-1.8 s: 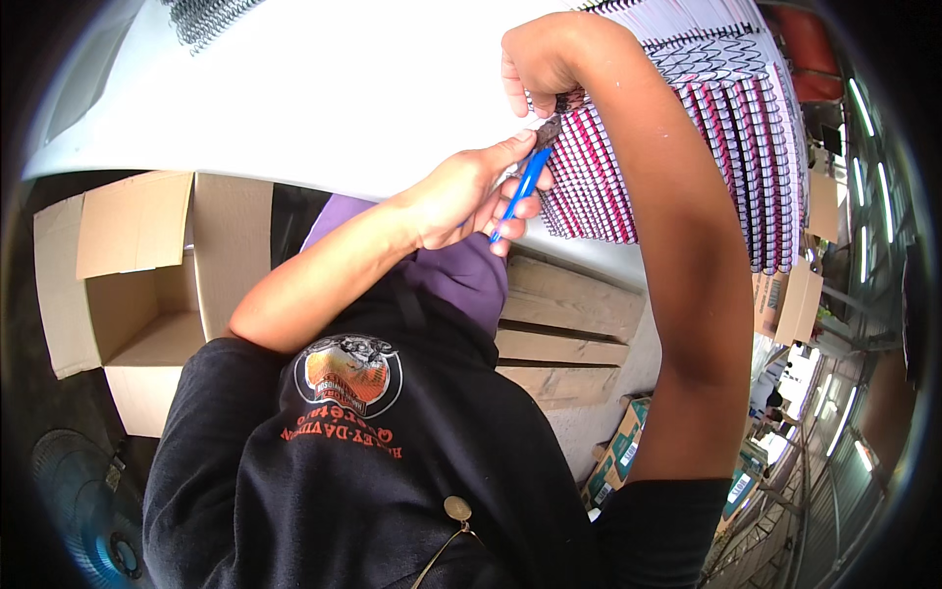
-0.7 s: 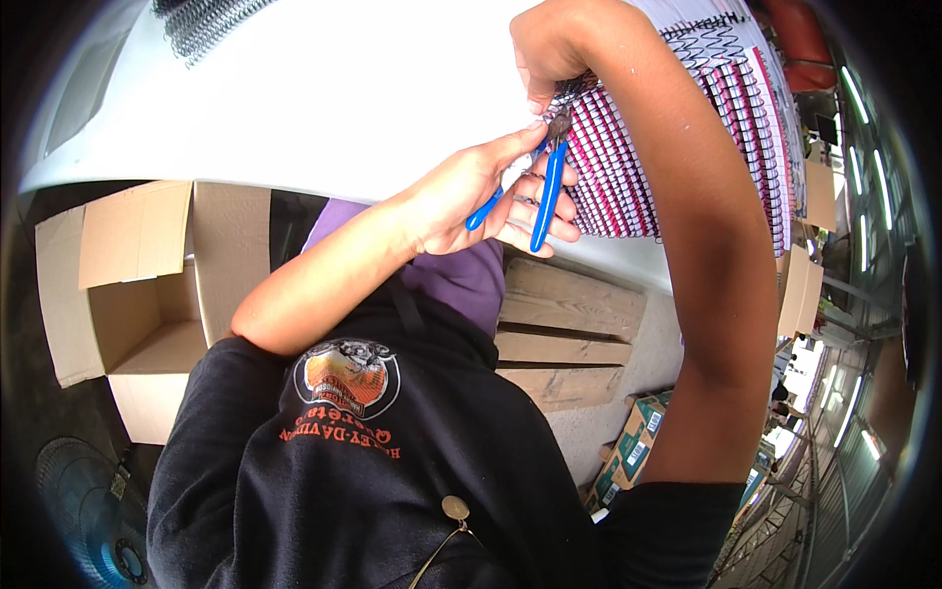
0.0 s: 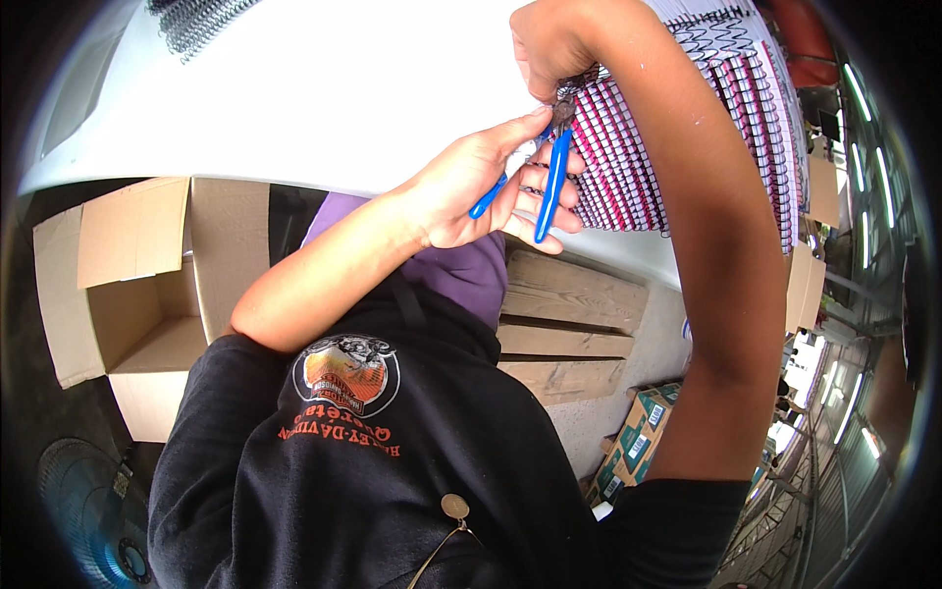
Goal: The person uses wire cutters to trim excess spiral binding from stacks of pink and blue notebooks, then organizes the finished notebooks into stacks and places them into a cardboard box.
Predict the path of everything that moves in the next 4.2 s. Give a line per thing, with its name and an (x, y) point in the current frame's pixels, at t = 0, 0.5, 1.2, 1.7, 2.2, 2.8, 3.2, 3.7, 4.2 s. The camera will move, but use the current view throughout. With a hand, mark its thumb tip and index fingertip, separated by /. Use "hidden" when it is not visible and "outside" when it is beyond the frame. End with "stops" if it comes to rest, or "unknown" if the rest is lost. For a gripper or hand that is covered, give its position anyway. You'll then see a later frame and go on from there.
blue-handled wire cutters: (543, 152) (556, 155) (557, 155) (551, 144) (553, 137) (244, 61) (278, 88) (249, 82) (543, 145)
bunch of black spiral wire offcuts: (580, 78) (574, 81) (597, 67) (598, 66) (588, 71) (439, 9) hidden hidden hidden
left hand: (537, 105)/(584, 168) (548, 109)/(594, 171) (547, 107)/(600, 176) (547, 96)/(590, 163) (537, 86)/(586, 155) (249, 63)/(264, 56) (290, 85)/(278, 70) (257, 78)/(261, 69) (522, 97)/(591, 164)
right hand: (555, 98)/(566, 82) (547, 95)/(560, 93) (582, 107)/(602, 112) (583, 92)/(579, 87) (582, 79)/(563, 73) (443, 13)/(425, 13) unknown

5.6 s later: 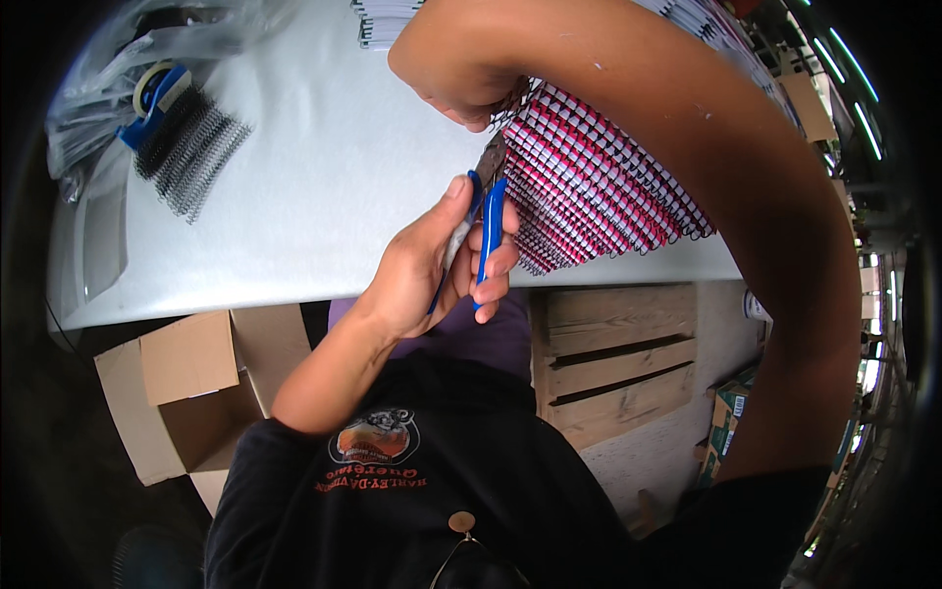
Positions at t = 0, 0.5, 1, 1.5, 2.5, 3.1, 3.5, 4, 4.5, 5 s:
blue-handled wire cutters: (481, 206) (499, 199) (494, 196) (512, 187) (540, 183) (550, 172) (571, 153) (611, 153) (600, 161) (599, 154)
bunch of black spiral wire offcuts: (508, 106) (516, 93) (515, 94) (511, 100) (510, 96) (506, 88) (484, 95) (484, 84) (463, 77) (428, 24)
left hand: (443, 174)/(517, 226) (451, 173)/(537, 214) (432, 173)/(509, 228) (445, 169)/(525, 220) (445, 152)/(556, 203) (435, 141)/(544, 192) (446, 117)/(570, 164) (455, 107)/(597, 168) (434, 118)/(578, 172) (435, 113)/(582, 160)
right hand: (504, 106)/(505, 94) (510, 106)/(506, 97) (507, 106)/(507, 95) (496, 102)/(500, 90) (469, 100)/(481, 90) (446, 90)/(463, 81) (437, 82)/(455, 76) (433, 72)/(454, 68) (420, 66)/(442, 66) (402, 40)/(429, 43)

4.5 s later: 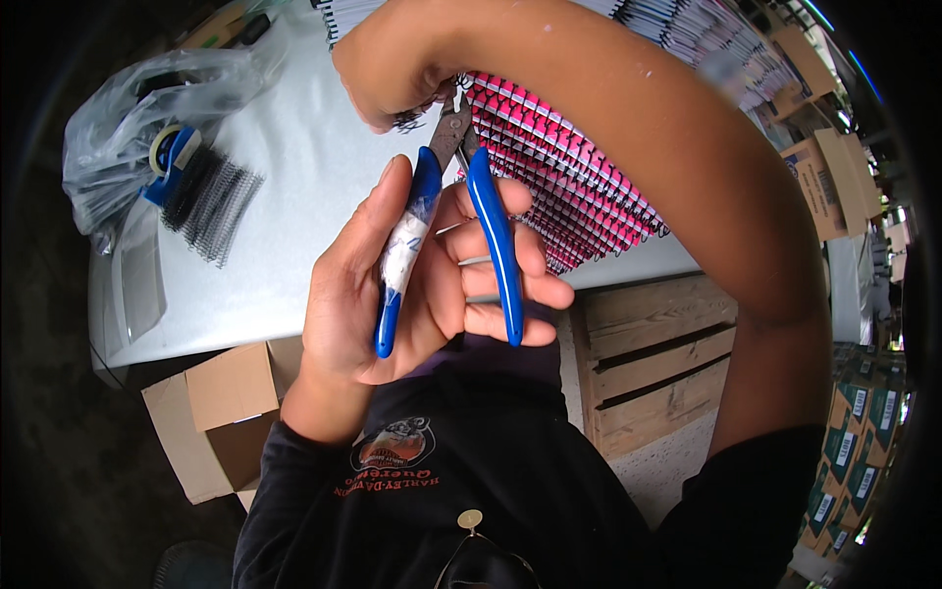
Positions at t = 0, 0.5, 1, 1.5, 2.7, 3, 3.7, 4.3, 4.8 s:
blue-handled wire cutters: (449, 194) (454, 186) (458, 182) (337, 215) (281, 252) (336, 228) (412, 207) (408, 217) (416, 196)
bunch of black spiral wire offcuts: (417, 112) (369, 72) (370, 69) hidden hidden hidden hidden hidden hidden
left hand: (376, 166)/(523, 186) (378, 160)/(525, 172) (393, 147)/(529, 167) (362, 219)/(330, 204) (245, 119)/(250, 104) (368, 236)/(326, 206) (409, 147)/(548, 184) (397, 161)/(495, 211) (453, 181)/(463, 196)
right hand: (375, 112)/(395, 106) (350, 93)/(374, 90) (334, 85)/(357, 84) unknown

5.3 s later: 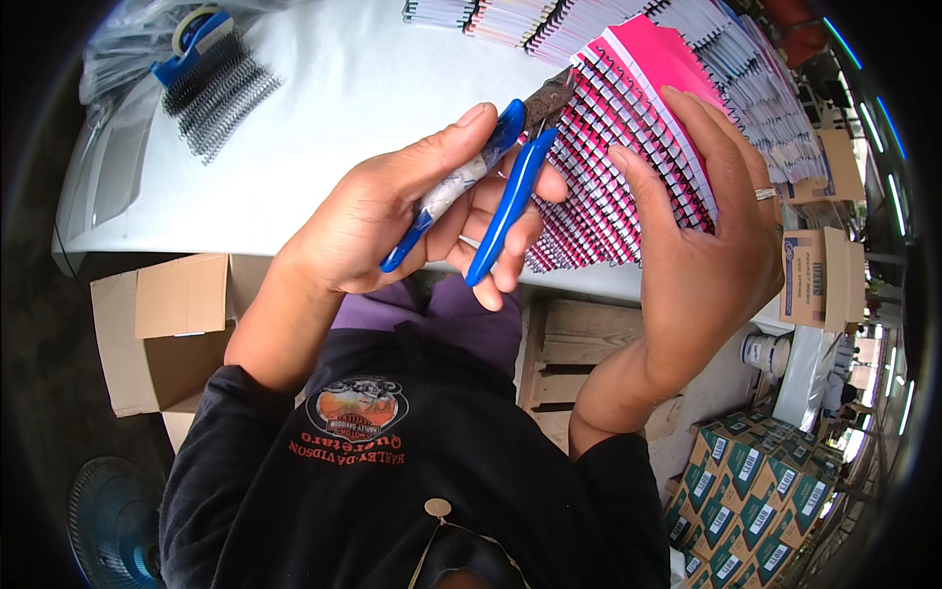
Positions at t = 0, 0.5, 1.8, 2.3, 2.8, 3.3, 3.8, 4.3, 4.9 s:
blue-handled wire cutters: (503, 159) (505, 129) (495, 165) (473, 190) (475, 170) (475, 191) (457, 197) (456, 197) (459, 183)
left hand: (450, 90)/(552, 191) (516, 139)/(498, 148) (489, 158)/(522, 181) (461, 144)/(530, 206) (508, 188)/(490, 178) (475, 175)/(511, 203) (447, 161)/(513, 215) (457, 164)/(510, 213) (483, 194)/(482, 196)
right hand: (635, 153)/(673, 98) (632, 152)/(670, 97) (624, 179)/(665, 93) (621, 177)/(668, 88) (616, 175)/(667, 88) (629, 172)/(675, 90) stops

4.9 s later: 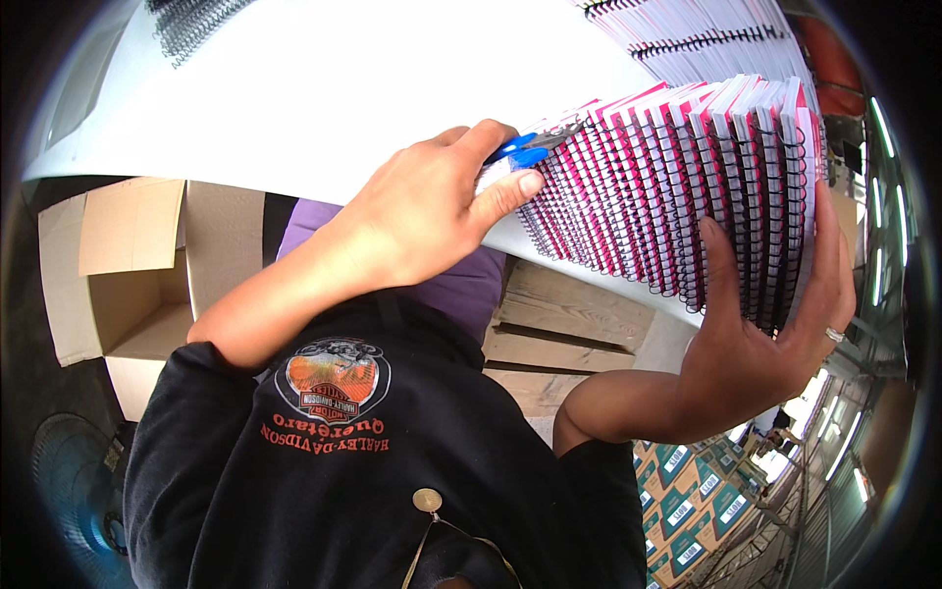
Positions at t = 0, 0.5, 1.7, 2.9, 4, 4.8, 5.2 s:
blue-handled wire cutters: (520, 152) (510, 185) (500, 196) (480, 191) (478, 165) (478, 174) (473, 175)
left hand: (536, 170)/(518, 163) (507, 144)/(542, 201) (493, 162)/(521, 209) (474, 144)/(517, 207) (490, 174)/(482, 173) (484, 185)/(461, 185) (480, 184)/(456, 186)

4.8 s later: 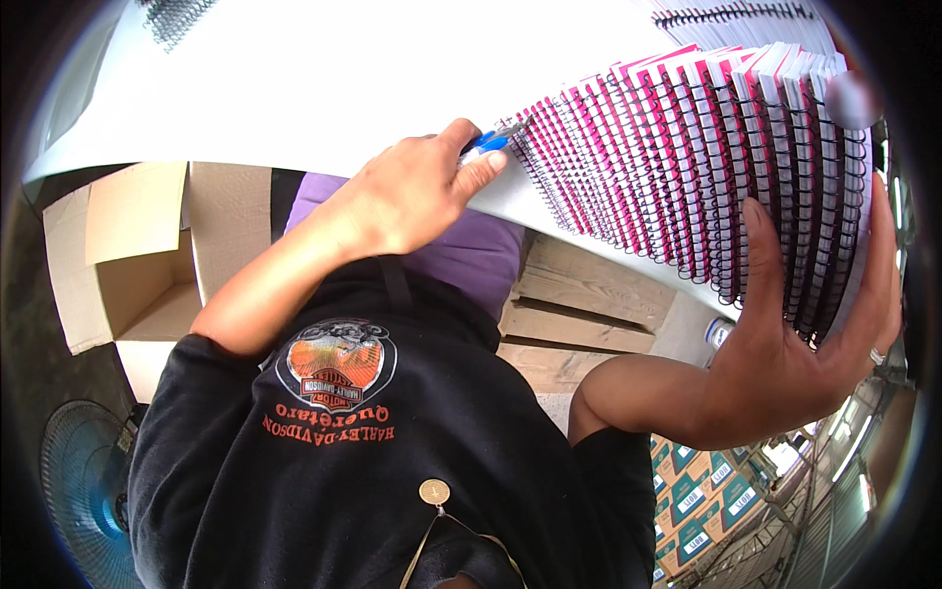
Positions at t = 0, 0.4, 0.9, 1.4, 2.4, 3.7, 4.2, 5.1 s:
blue-handled wire cutters: (490, 141) (484, 143) (487, 145) (487, 137) (474, 138) outside stops
stack of pink spiral notebooks: (699, 169) (699, 169) (699, 169) (699, 169) (664, 128) (548, 7) outside outside
left hand: (496, 153)/(473, 154) (492, 152)/(468, 154) (487, 149)/(467, 164) (491, 152)/(457, 149) (468, 160)/(439, 134) (469, 22)/(507, 41) outside/(527, 22) outside
right hand: (760, 196)/(853, 172) (762, 196)/(854, 171) (771, 204)/(847, 184) (857, 312)/(903, 335) (542, 208)/(653, 211) (634, 180)/(635, 138) (671, 187)/(669, 159) (756, 217)/(763, 162)

